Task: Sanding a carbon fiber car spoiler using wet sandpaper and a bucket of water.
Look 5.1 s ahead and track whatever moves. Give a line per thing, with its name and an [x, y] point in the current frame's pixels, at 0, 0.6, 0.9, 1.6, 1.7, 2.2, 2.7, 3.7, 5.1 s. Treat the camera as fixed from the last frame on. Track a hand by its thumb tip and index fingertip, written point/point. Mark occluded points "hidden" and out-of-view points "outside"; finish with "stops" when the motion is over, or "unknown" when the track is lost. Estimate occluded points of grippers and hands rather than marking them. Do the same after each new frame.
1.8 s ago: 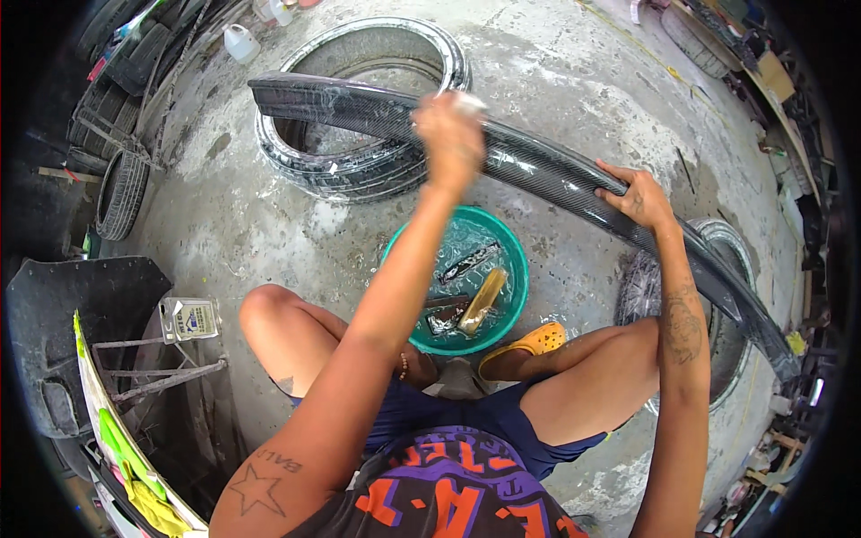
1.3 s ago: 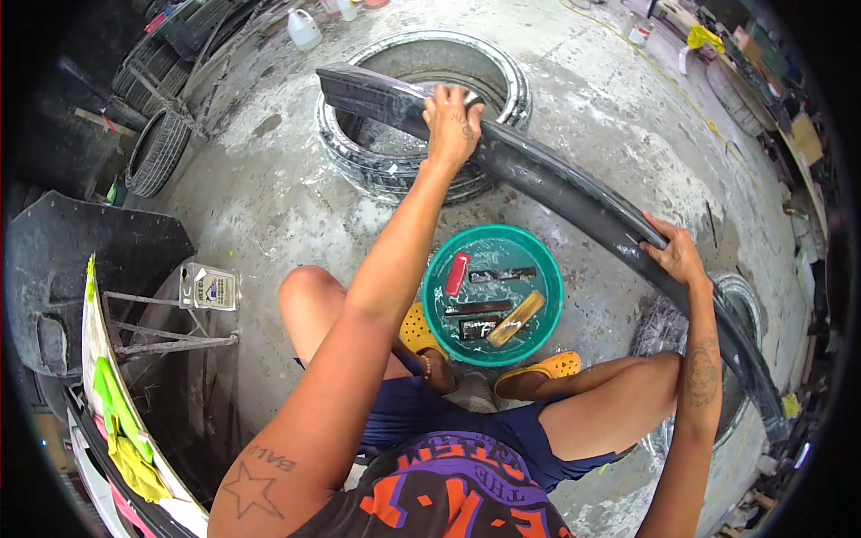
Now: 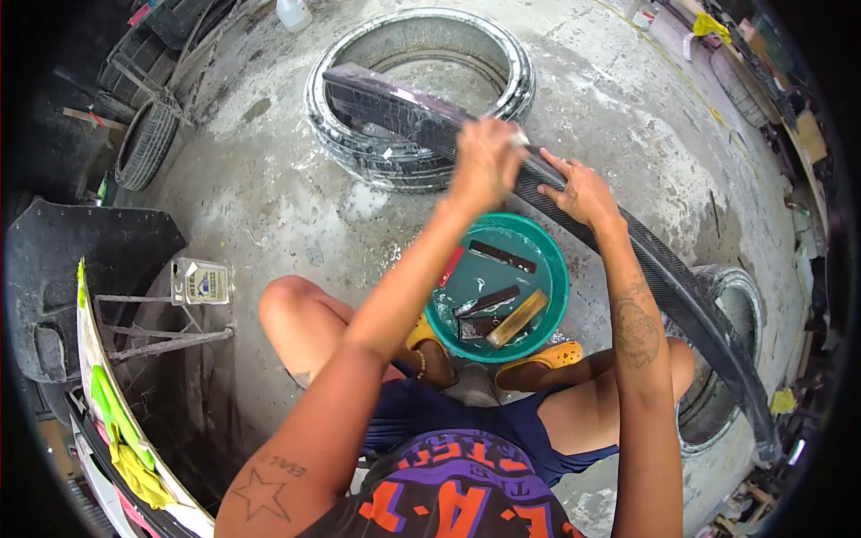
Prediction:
carbon fiber spoiler: [572, 208] [540, 198] [532, 191] [532, 184] [528, 184] [521, 185] [522, 186] [523, 172] [544, 195]
sandpaper-wrapped sanding block: [514, 140] [518, 162] [518, 167] [515, 186] [470, 172] [462, 200] [467, 148] [465, 126] [486, 111]
left hand: [512, 146]/[507, 125] [500, 155]/[498, 141] [498, 160]/[497, 154] [504, 190]/[502, 169] [483, 188]/[479, 157] [458, 206]/[469, 165] [479, 155]/[477, 138] [465, 134]/[456, 114] [470, 107]/[462, 93]
right hand: [539, 195]/[542, 153] [543, 201]/[539, 157] [543, 204]/[536, 157] [546, 209]/[536, 155] [546, 209]/[536, 155] [544, 212]/[535, 156] [547, 212]/[535, 156] [562, 205]/[547, 154] [552, 182]/[550, 170]

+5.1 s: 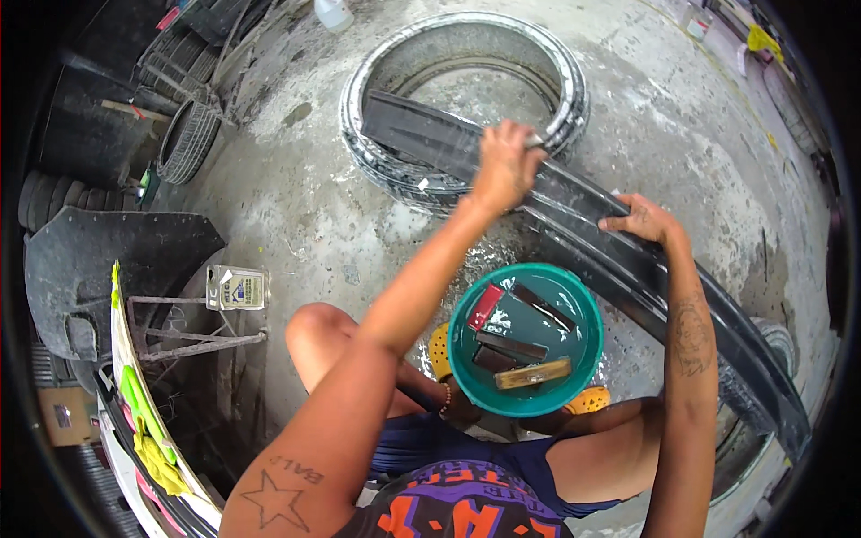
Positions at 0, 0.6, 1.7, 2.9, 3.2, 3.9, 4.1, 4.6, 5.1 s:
carbon fiber spoiler: [592, 235] [618, 252] [613, 258] [625, 249] [643, 257] [645, 267] [651, 277] [638, 267] [636, 257]
sandpaper-wrapped sanding block: [534, 140] [477, 102] [539, 128] [503, 300] [496, 299] [501, 319] [630, 312] [498, 301] [536, 258]
left hand: [516, 135]/[507, 118] [483, 107]/[469, 92] [560, 145]/[550, 128] [515, 321]/[507, 306] [505, 317]/[503, 300] [513, 329]/[520, 308] [616, 334]/[630, 304] [499, 310]/[499, 294] [536, 275]/[533, 248]
right hand: [600, 227]/[601, 210] [668, 260]/[682, 260] [643, 250]/[667, 247] [664, 261]/[687, 249] [582, 339]/[594, 339] [656, 254]/[672, 239] [595, 244]/[610, 209] [695, 347]/[709, 311] [688, 284]/[706, 286]

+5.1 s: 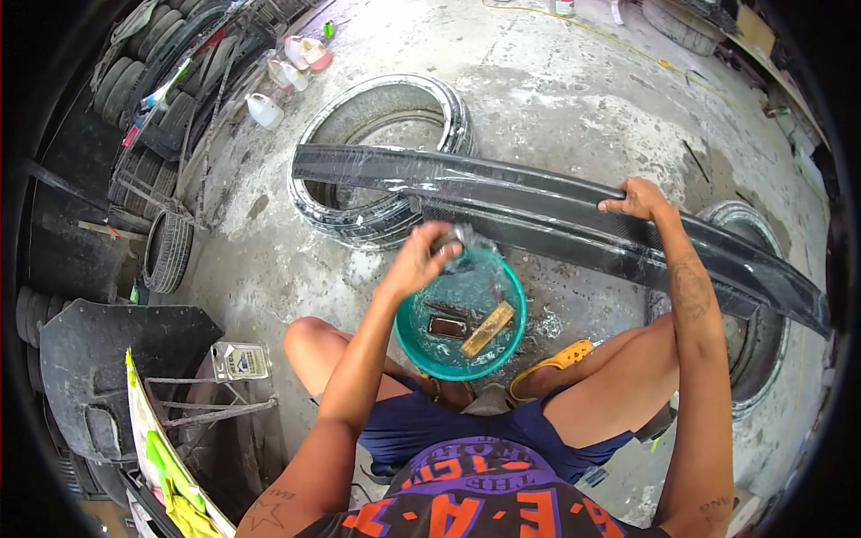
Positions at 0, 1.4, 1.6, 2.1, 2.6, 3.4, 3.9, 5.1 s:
carbon fiber spoiler: [552, 213] [567, 238] [560, 235] [560, 239] [536, 243] [525, 221] [524, 223] [542, 235]
sandpaper-wrapped sanding block: [453, 239] [515, 205] [520, 205] [537, 226] [435, 213] [420, 232] [420, 217] [524, 232]
left hand: [457, 252]/[449, 234] [534, 209]/[524, 192] [512, 209]/[500, 200] [519, 227]/[513, 205] [463, 222]/[456, 209] [425, 230]/[404, 185] [435, 224]/[417, 193] [503, 229]/[494, 225]
right hand: [600, 207]/[625, 203] [588, 255]/[603, 218] [594, 258]/[604, 219] [594, 271]/[584, 213] [587, 285]/[577, 221] [571, 266]/[560, 202] [573, 268]/[561, 203] [565, 267]/[553, 207]

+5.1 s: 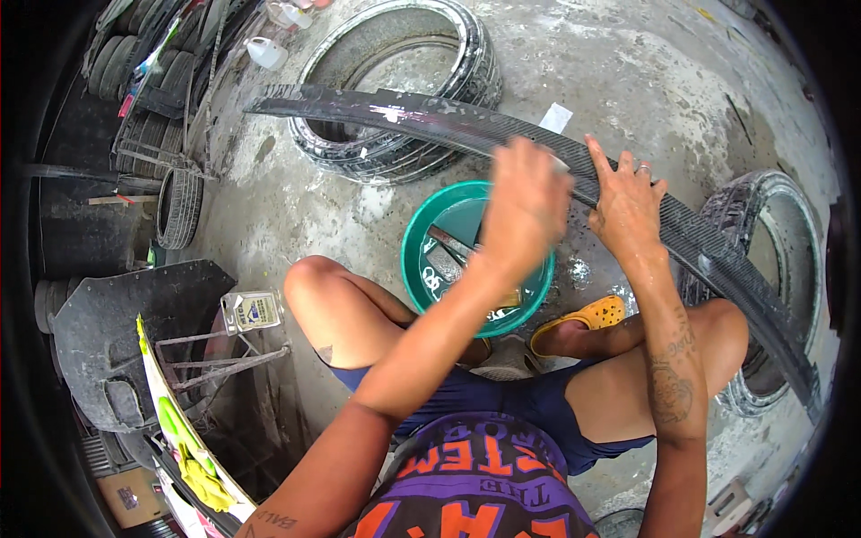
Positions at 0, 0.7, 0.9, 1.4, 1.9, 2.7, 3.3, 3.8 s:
carbon fiber spoiler: [576, 172] [547, 157] [527, 152] [532, 138] [542, 144] [532, 142] [531, 141] [540, 161]
sandpaper-wrapped sanding block: [556, 167] [499, 140] [361, 123] [334, 133] [479, 225] [382, 102] [359, 105] [426, 92]
left hand: [529, 162]/[519, 156] [472, 141]/[461, 136] [398, 123]/[389, 123] [361, 137]/[353, 138] [479, 222]/[471, 215] [384, 105]/[373, 97] [370, 107]/[356, 99] [421, 93]/[401, 78]
right hand: [602, 213]/[591, 141] [611, 215]/[590, 137] [614, 215]/[592, 140] [626, 210]/[603, 131] [621, 204]/[598, 129] [625, 212]/[604, 139] [634, 213]/[609, 140] [615, 195]/[601, 150]

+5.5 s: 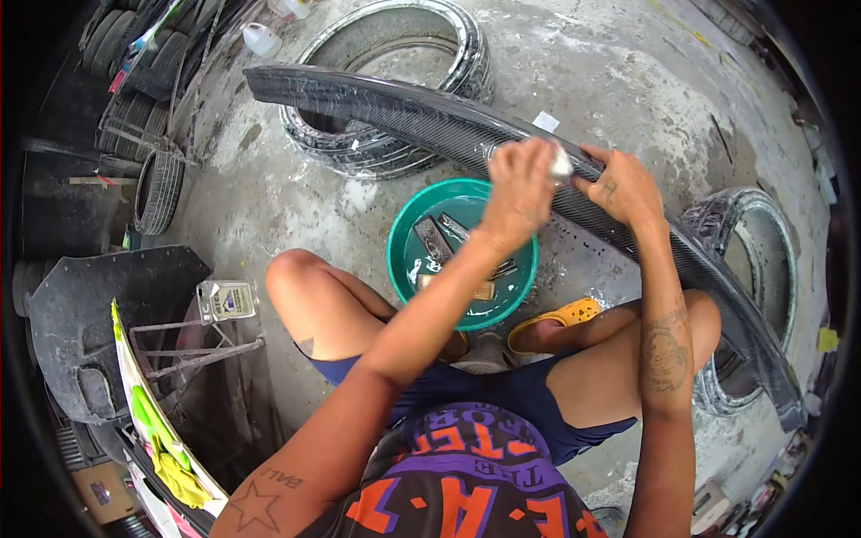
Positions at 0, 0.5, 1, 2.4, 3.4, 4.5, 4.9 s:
carbon fiber spoiler: [572, 199] [551, 173] [571, 196] [531, 173] stops
sandpaper-wrapped sanding block: [557, 163] [465, 113] [568, 170] [483, 149] [474, 125] [492, 132] [498, 154]
left hand: [503, 136]/[481, 107] [514, 139]/[493, 110] [542, 160]/[536, 128] [498, 142]/[471, 125] [499, 132]/[482, 121] [508, 143]/[490, 128] [506, 145]/[494, 132]
right hand: [572, 184]/[585, 153] [572, 182]/[585, 150] [571, 187]/[585, 154] [551, 193]/[542, 140] [556, 191]/[540, 140] [560, 191]/[543, 142] [554, 187]/[540, 139]

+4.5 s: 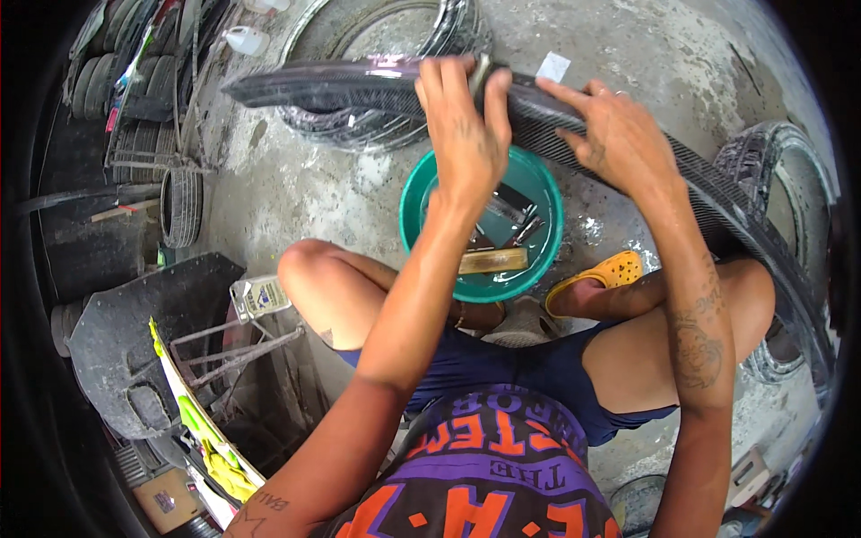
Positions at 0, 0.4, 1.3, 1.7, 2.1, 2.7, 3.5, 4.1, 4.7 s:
carbon fiber spoiler: [538, 121] [542, 119] [541, 117] [523, 113] [521, 104] [538, 118] [515, 110] [527, 109] [527, 112]
sandpaper-wrapped sanding block: [480, 78] [491, 102] [483, 84] [496, 170] [509, 175] [487, 95] [455, 100] [504, 173] [486, 90]
left hand: [501, 88]/[476, 75] [498, 90]/[481, 77] [506, 100]/[485, 83] [498, 178]/[475, 103] [508, 184]/[518, 111] [516, 90]/[495, 61] [470, 100]/[439, 75] [502, 177]/[501, 101] [486, 104]/[477, 73]

